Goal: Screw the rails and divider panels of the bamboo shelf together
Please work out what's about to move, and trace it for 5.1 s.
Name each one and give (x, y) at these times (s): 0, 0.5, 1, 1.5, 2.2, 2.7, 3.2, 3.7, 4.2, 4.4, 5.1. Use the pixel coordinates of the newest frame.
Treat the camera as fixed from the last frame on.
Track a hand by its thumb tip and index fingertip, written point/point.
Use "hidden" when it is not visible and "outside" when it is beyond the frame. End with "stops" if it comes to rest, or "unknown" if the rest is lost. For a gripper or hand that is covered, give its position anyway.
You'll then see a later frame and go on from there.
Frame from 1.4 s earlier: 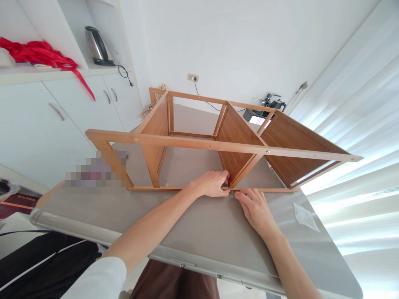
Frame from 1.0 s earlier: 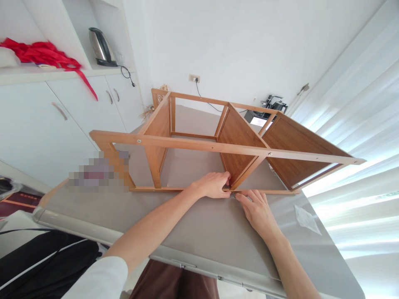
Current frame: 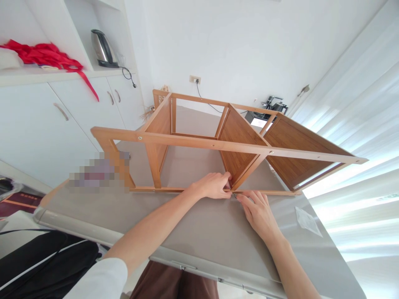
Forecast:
bamboo shelf frame: (223, 148) (222, 146) (220, 144) (226, 139) (233, 119) (232, 123) (231, 129) (231, 137) stops
small metal hex key: (235, 195) (235, 196) (240, 196) (248, 185) (257, 162) (250, 170) (248, 181) (247, 188) stops
left hand: (231, 195)/(231, 185) (231, 194)/(231, 183) (232, 194)/(231, 182) (238, 187)/(235, 177) (256, 161)/(241, 159) (255, 165)/(241, 162) (256, 173)/(240, 171) (255, 176)/(234, 173) stops
right hand: (244, 201)/(237, 199) (244, 201)/(238, 200) (247, 200)/(241, 199) (258, 193)/(250, 187) (270, 169)/(256, 164) (262, 178)/(251, 173) (260, 188)/(249, 184) (259, 195)/(249, 190) (258, 197)/(249, 191) (257, 198)/(250, 193) (253, 197)/(249, 190)

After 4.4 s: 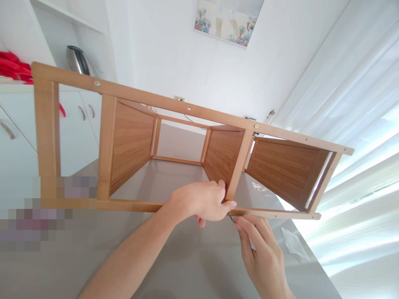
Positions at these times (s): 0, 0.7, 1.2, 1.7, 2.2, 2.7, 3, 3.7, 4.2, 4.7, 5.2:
bamboo shelf frame: (213, 162) (212, 161) (212, 160) (212, 160) (212, 159) (211, 159) (211, 158) (212, 158) (212, 157) (216, 157) (225, 157)
small metal hex key: (232, 218) (233, 222) (229, 232) (225, 230) (222, 220) (230, 218) (236, 213) (236, 220) stops
left hand: (237, 205)/(220, 201) (235, 205)/(220, 201) (237, 206)/(221, 202) (237, 206)/(222, 201) (243, 194)/(225, 205) (245, 190)/(226, 211) (246, 188)/(227, 214) (245, 188)/(226, 211) stops
right hand: (243, 229)/(235, 225) (238, 230)/(234, 221) (233, 234)/(228, 220) (227, 237)/(225, 222) (224, 223)/(222, 221) (228, 219)/(226, 216) (234, 213)/(230, 206) (244, 222)/(251, 217) (242, 225)/(251, 228) (240, 226)/(251, 237) (240, 226)/(249, 242)

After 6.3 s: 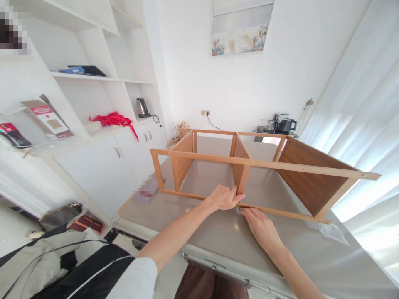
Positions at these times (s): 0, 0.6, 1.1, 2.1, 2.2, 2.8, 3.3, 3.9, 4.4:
left hand: (244, 197)/(235, 192) (244, 196)/(235, 194) (242, 197)/(235, 199) (239, 205)/(233, 204) (239, 204)/(232, 204) (235, 205)/(232, 205) (231, 204)/(232, 203) (233, 206)/(233, 203) (237, 210)/(232, 204)
right hand: (245, 214)/(244, 216) (249, 214)/(243, 213) (267, 211)/(262, 211) (354, 240)/(337, 232) (347, 240)/(331, 232) (336, 229)/(323, 223) (245, 213)/(240, 213) (243, 211)/(238, 213) (242, 211)/(238, 213)

